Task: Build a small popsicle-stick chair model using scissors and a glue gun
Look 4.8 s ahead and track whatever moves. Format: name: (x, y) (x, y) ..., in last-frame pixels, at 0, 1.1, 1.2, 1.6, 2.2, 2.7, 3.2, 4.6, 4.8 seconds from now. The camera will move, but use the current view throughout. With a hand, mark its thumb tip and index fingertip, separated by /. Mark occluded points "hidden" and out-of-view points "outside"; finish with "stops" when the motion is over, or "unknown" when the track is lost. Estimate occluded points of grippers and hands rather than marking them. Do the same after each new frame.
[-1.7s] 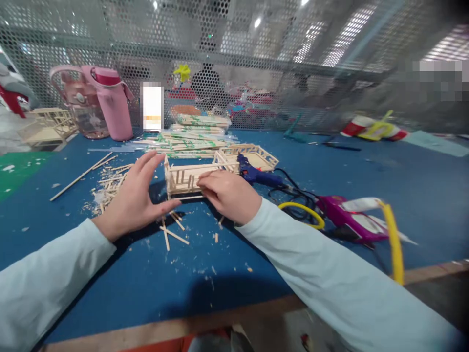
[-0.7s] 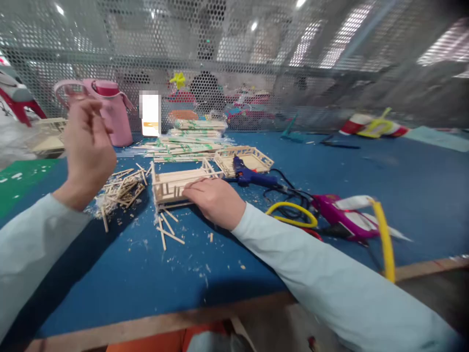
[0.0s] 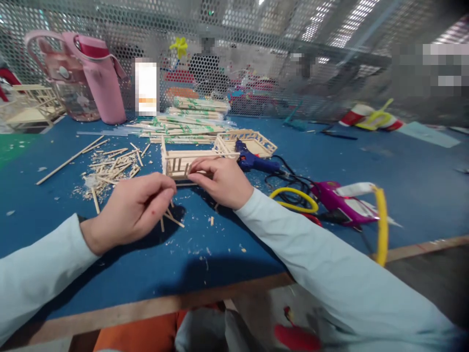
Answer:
wooden stick chair frame: (191, 163) (191, 163) (191, 163) (191, 163) (200, 165) (199, 165) (194, 166) stops
blue glue gun: (254, 160) (254, 160) (252, 160) (245, 157) (302, 104) (285, 142) (250, 168) (269, 160) (243, 171)
left hand: (166, 188)/(171, 195) (171, 208)/(187, 206) (172, 212)/(181, 217) (175, 172)/(156, 158) (192, 170)/(172, 153) (192, 172)/(173, 157) (150, 151)/(142, 175) (167, 185)/(156, 183) (159, 181)/(153, 178)
right hand: (188, 174)/(187, 179) (220, 173)/(202, 176) (252, 152)/(231, 158) (258, 167)/(250, 161) (280, 119)/(274, 125) (262, 161)/(256, 157) (242, 183)/(236, 177) (249, 178)/(246, 171) (240, 187)/(235, 182)

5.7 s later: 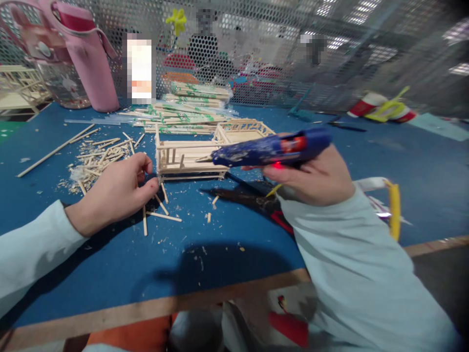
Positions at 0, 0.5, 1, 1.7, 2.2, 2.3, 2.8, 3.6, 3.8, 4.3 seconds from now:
blue glue gun: (273, 151) (241, 137) hidden hidden hidden (247, 143) stops
left hand: (156, 180)/(150, 176) (160, 180)/(150, 177) (163, 176)/(152, 157) (163, 175)/(154, 158) (163, 175)/(154, 158) (164, 175)/(154, 158) (164, 174)/(156, 158) (164, 174)/(156, 157) (164, 175)/(156, 159) (164, 172)/(157, 165)
right hand: (258, 169)/(256, 163) (256, 143)/(244, 134) (178, 145)/(180, 141) (178, 156)/(180, 155) (179, 133)/(184, 138) (196, 111)/(201, 119) (191, 161)/(177, 165) (189, 155)/(183, 160) (190, 154)/(183, 158) (186, 157)/(182, 161)

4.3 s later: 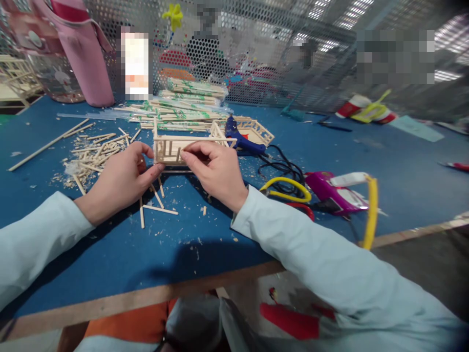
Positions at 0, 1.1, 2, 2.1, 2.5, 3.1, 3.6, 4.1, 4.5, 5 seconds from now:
left hand: (161, 167)/(154, 160) (161, 166)/(153, 160) (129, 151)/(135, 145) (128, 148)/(135, 143) (156, 208)/(194, 212) (177, 212)/(221, 202) (169, 158)/(172, 97) (175, 151)/(175, 102) (172, 148)/(173, 104) (174, 147)/(171, 105)
right hand: (182, 151)/(179, 156) (185, 150)/(181, 157) (205, 163)/(180, 147) (205, 163)/(178, 147) (168, 205)/(159, 212) (179, 200)/(171, 206) (193, 147)/(186, 145) (190, 147)/(181, 144) stops

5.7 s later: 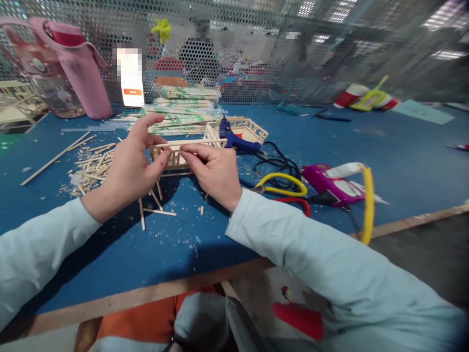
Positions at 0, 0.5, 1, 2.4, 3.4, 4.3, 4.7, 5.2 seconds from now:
short wooden stick piece: (187, 152) (186, 152) (188, 153) (188, 152) (186, 152) (187, 153) (188, 153) (186, 201)
left hand: (169, 154)/(165, 119) (169, 154)/(165, 117) (169, 153)/(165, 117) (165, 160)/(167, 120) (168, 152)/(161, 117) (168, 156)/(166, 117) (169, 157)/(167, 120) (169, 162)/(165, 131)
right hand: (183, 151)/(174, 149) (183, 152)/(173, 150) (185, 153)/(174, 149) (184, 152)/(175, 149) (181, 152)/(173, 149) (183, 151)/(174, 150) (182, 152)/(177, 151) (199, 201)/(191, 195)

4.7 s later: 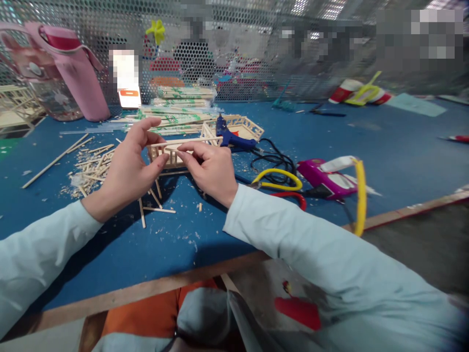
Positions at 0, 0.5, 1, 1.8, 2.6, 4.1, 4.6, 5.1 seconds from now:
scissors with red and yellow handles: (257, 186) (257, 186) (251, 188) (216, 187) (201, 181) (197, 170) (197, 166) (194, 165)
short wooden stick piece: (185, 152) (185, 199) stops
left hand: (167, 156)/(164, 120) (167, 161)/(163, 130) (168, 167)/(163, 146) (177, 160)/(169, 154) (173, 160)/(168, 158) (176, 158)/(170, 154) (174, 166)/(159, 136) (172, 173)/(148, 126)
right hand: (180, 150)/(175, 150) (198, 199)/(190, 193) (277, 194)/(249, 170) (221, 201)/(220, 183) (207, 191)/(210, 182) (211, 186)/(207, 174) (211, 182)/(207, 168) (208, 178)/(203, 164)

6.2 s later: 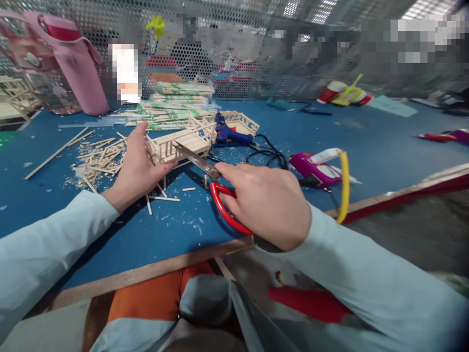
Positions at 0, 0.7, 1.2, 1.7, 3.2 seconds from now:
scissors with red and yellow handles: (213, 173) (214, 169) (224, 161) (253, 174) (254, 163)
left hand: (175, 165)/(152, 121) (173, 165)/(151, 121) (174, 164)/(152, 122) (164, 163)/(151, 130) (161, 160)/(155, 132)
right hand: (225, 187)/(218, 172) (223, 176)/(227, 174) (232, 173)/(230, 167) (245, 186)/(250, 178) (189, 152)/(178, 145)

